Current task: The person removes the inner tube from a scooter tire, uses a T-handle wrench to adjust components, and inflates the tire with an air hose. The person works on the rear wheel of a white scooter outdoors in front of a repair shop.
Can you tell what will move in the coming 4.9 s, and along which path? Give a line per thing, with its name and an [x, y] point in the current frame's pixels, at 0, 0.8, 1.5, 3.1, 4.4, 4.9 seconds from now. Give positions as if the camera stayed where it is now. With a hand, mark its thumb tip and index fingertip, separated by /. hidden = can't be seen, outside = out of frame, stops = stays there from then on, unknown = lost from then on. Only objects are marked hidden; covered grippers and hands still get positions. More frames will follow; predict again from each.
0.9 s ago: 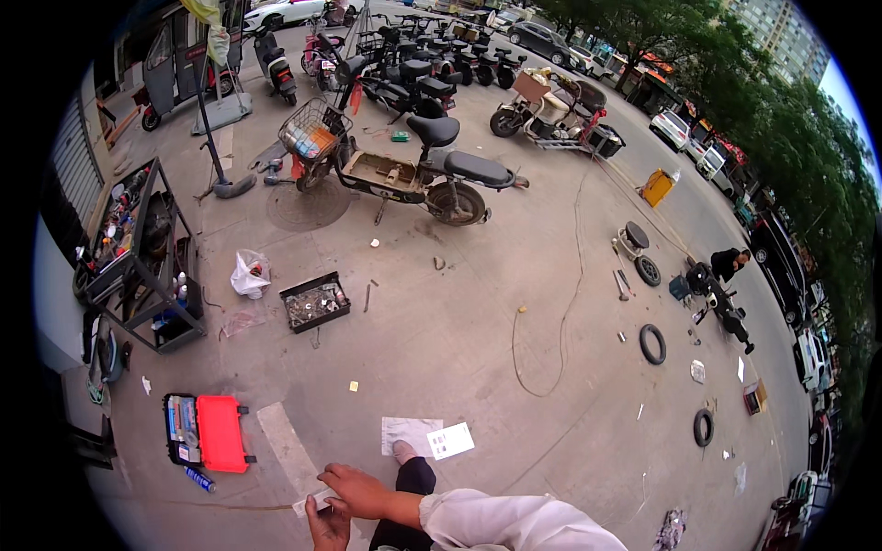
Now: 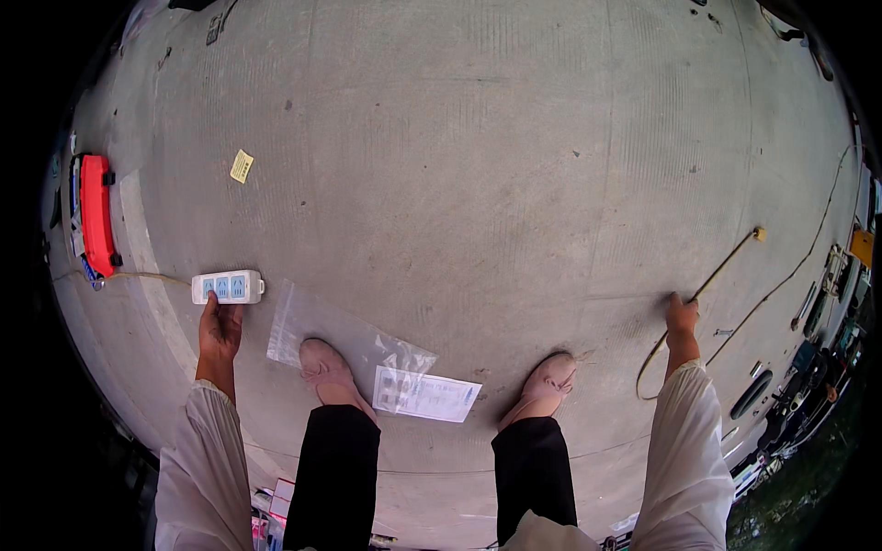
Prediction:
yellow power cord with plug: [758, 234] [182, 399] [211, 338] [208, 342] hidden hidden
left hand: [212, 290]/[223, 285] [399, 516]/[398, 499] [343, 498]/[355, 477] [275, 495]/[283, 488] outside [718, 550]/[717, 544]
right hand: [676, 294]/[691, 300] [235, 357]/[238, 340] [220, 336]/[220, 314] [795, 496]/[793, 497] unknown

